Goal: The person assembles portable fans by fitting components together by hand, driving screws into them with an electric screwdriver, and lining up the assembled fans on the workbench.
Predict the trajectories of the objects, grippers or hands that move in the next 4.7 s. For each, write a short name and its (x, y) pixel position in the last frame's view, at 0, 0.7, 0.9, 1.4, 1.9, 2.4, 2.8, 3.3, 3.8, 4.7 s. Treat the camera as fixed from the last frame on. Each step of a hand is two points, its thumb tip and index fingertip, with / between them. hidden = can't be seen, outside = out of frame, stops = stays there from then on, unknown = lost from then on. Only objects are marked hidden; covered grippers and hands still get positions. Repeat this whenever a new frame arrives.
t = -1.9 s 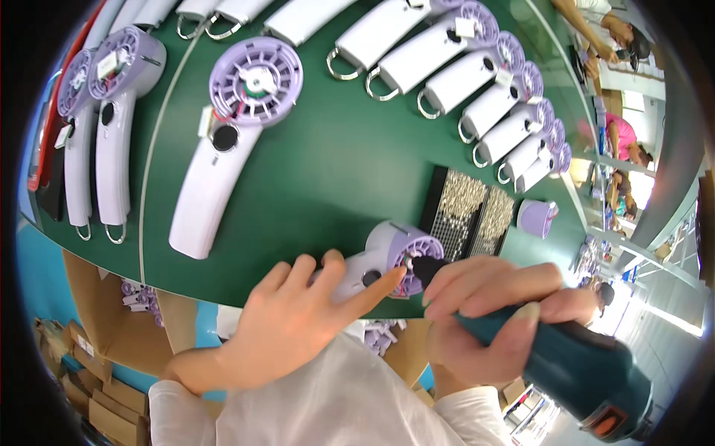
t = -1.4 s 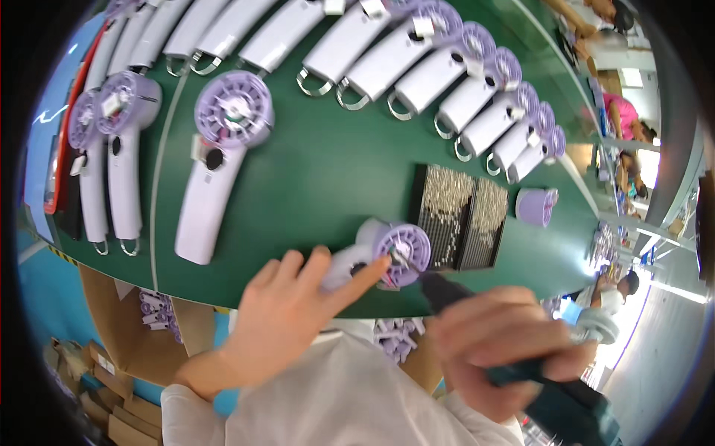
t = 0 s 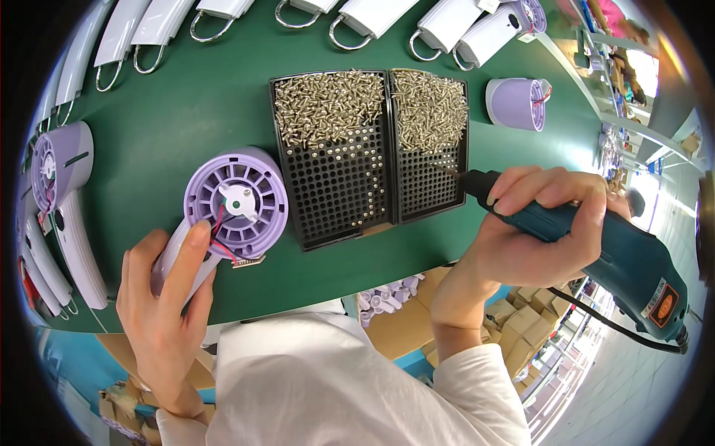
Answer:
teal electric screwdriver: (587, 240) (597, 295) (556, 387) outside (495, 400) outside (606, 276) (573, 173) (562, 137) (608, 250)
lilac handheld fan: (204, 234) (220, 227) (224, 229) (220, 231) (215, 229) (172, 224) (85, 209) (61, 218) stops
lilac handheld fan: (67, 206) (67, 206) (67, 206) (67, 206) (67, 206) (67, 206) (51, 232) (44, 235) stops
left hand: (197, 276)/(201, 224) (197, 273)/(218, 223) (198, 277)/(225, 228) (200, 274)/(222, 226) (211, 277)/(218, 222) (181, 265)/(173, 213) (117, 238)/(69, 203) unknown
right hand: (602, 202)/(607, 185) (650, 294)/(628, 271) unknown

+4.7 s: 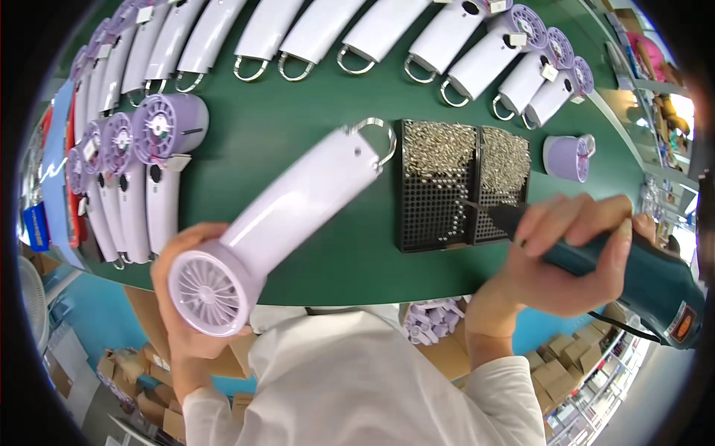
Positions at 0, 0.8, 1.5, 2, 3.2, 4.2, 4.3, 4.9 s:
teal electric screwdriver: (609, 259) (574, 243) (574, 276) (540, 357) (469, 301) (494, 377) (494, 378) (515, 392)
lilac handheld fan: (274, 229) (303, 250) (292, 242) (291, 243) (273, 227) (294, 233) stops
left hand: (262, 331)/(186, 233) (287, 313)/(248, 253) (284, 320)/(235, 240) (376, 303)/(383, 273) (272, 251)/(267, 222) (343, 291)/(346, 279) (343, 291)/(346, 280) (337, 300)/(336, 289)
right hand: (632, 240)/(644, 213) (576, 204)/(591, 173) (626, 279)/(613, 239) (593, 404)/(615, 355) (496, 276)/(496, 240) (548, 434)/(573, 379) (549, 434)/(573, 381) (544, 427)/(571, 375)

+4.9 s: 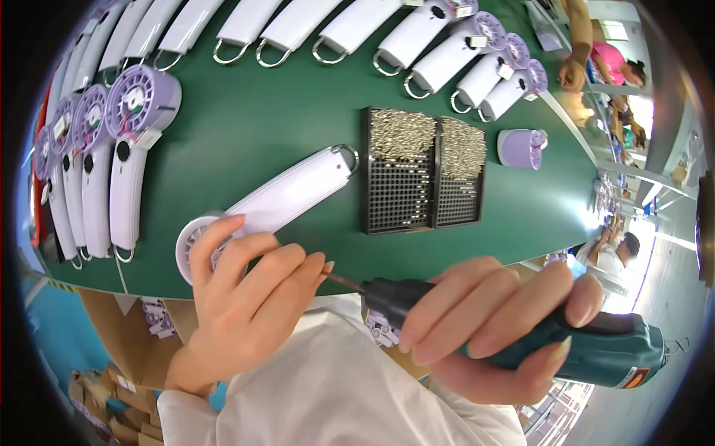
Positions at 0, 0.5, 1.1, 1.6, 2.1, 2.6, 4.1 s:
teal electric screwdriver: (525, 334) (537, 250) (511, 180) (496, 179) (570, 213) (564, 202) (419, 326)
lilac handheld fan: (263, 210) (272, 214) (273, 221) (273, 222) (188, 243) (273, 188) (298, 208)
left hand: (308, 280)/(309, 263) (261, 271)/(205, 196) (254, 265)/(216, 205) (246, 263)/(214, 213) (175, 300)/(93, 197) (303, 208)/(305, 113) (286, 238)/(280, 176)
right hand: (566, 364)/(578, 302) (605, 262)/(610, 180) (529, 130)/(526, 82) (477, 150)/(487, 94) (578, 175)/(581, 151) (544, 151)/(556, 140) (396, 272)/(442, 227)

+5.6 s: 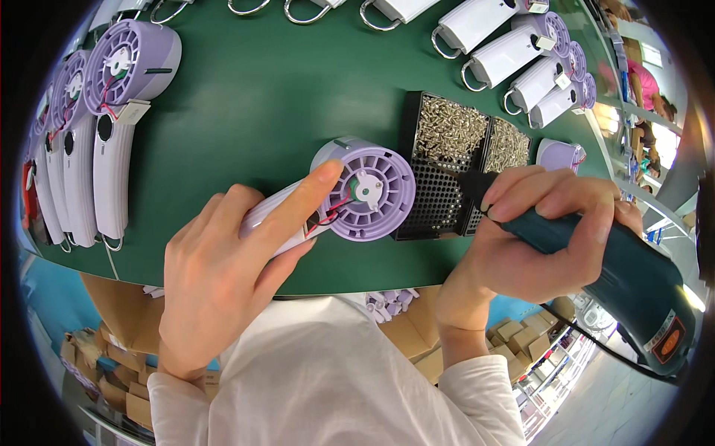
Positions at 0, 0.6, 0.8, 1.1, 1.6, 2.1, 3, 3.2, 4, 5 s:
teal electric screwdriver: (592, 251) (542, 382) (530, 400) (500, 402) (518, 416) (603, 278) (601, 269) (601, 265) (601, 264) (577, 370)
lilac handheld fan: (307, 206) (319, 228) (319, 228) (310, 230) (318, 228) (319, 220) (315, 225) (314, 225) (316, 225) (327, 221)
left hand: (286, 245)/(313, 173) (304, 264)/(338, 202) (306, 264)/(340, 202) (308, 264)/(339, 202) (306, 264)/(344, 201) (300, 251)/(338, 188) (299, 249)/(326, 178) (298, 250)/(327, 178) (300, 249)/(331, 178) (304, 258)/(350, 200)
right hand: (615, 223)/(615, 197) outside/(629, 413) outside/(634, 411) (544, 373)/(601, 351) outside/(616, 414) (614, 256)/(623, 245) (610, 237)/(614, 229) (608, 235)/(609, 227) (608, 233)/(608, 227) (614, 395)/(649, 340)

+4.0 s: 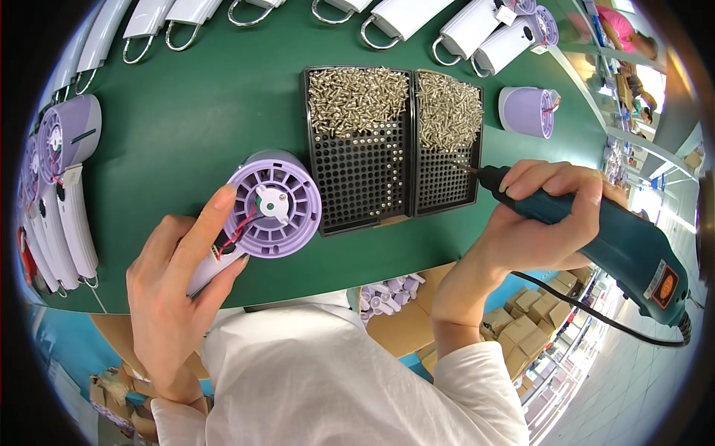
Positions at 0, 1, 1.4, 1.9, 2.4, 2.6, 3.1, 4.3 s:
teal electric screwdriver: (594, 225) outside outside outside (602, 264) (588, 251) (585, 253) (598, 344)
lilac handheld fan: (232, 236) (258, 224) (254, 224) (237, 224) (213, 90) (562, 57) (535, 52) (543, 66)
lilac handheld fan: (528, 111) (528, 111) (528, 111) (528, 111) (528, 111) (528, 111) (528, 111) (568, 160)
left hand: (234, 262)/(227, 189) (239, 269)/(249, 206) (242, 268)/(249, 207) (236, 259)/(211, 191) (228, 155)/(174, 66) (551, 90)/(546, 24) (538, 63)/(536, 34) (577, 188)/(578, 139)

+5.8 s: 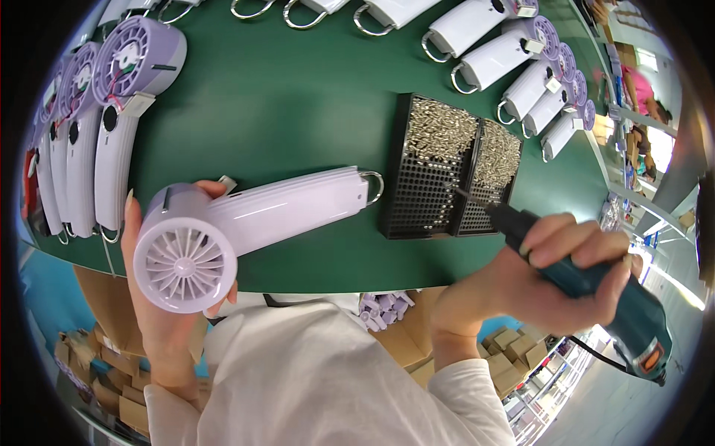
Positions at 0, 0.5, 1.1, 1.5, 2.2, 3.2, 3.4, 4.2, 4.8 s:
teal electric screwdriver: (592, 284) (533, 304) (548, 276) (588, 283) (588, 256) (592, 287) (562, 353) (485, 399) (498, 425)
lilac handheld fan: (248, 225) (249, 222) (246, 218) (177, 239) (334, 194) (297, 215) (301, 216) (297, 215) (286, 222)
left hand: (130, 198)/(213, 188) (134, 196)/(218, 190) (135, 200)/(211, 191) (58, 293)/(113, 206) (259, 262)/(286, 192) (282, 235)/(295, 183) (288, 238)/(304, 183) (281, 241)/(306, 181) (333, 270)/(341, 251)
right hand: (625, 277)/(638, 246) (579, 333)/(602, 262) (561, 259)/(583, 207) (623, 280)/(631, 248) (595, 218)/(605, 206) (629, 283)/(641, 252) (616, 402)/(635, 345) outside/(583, 418) outside

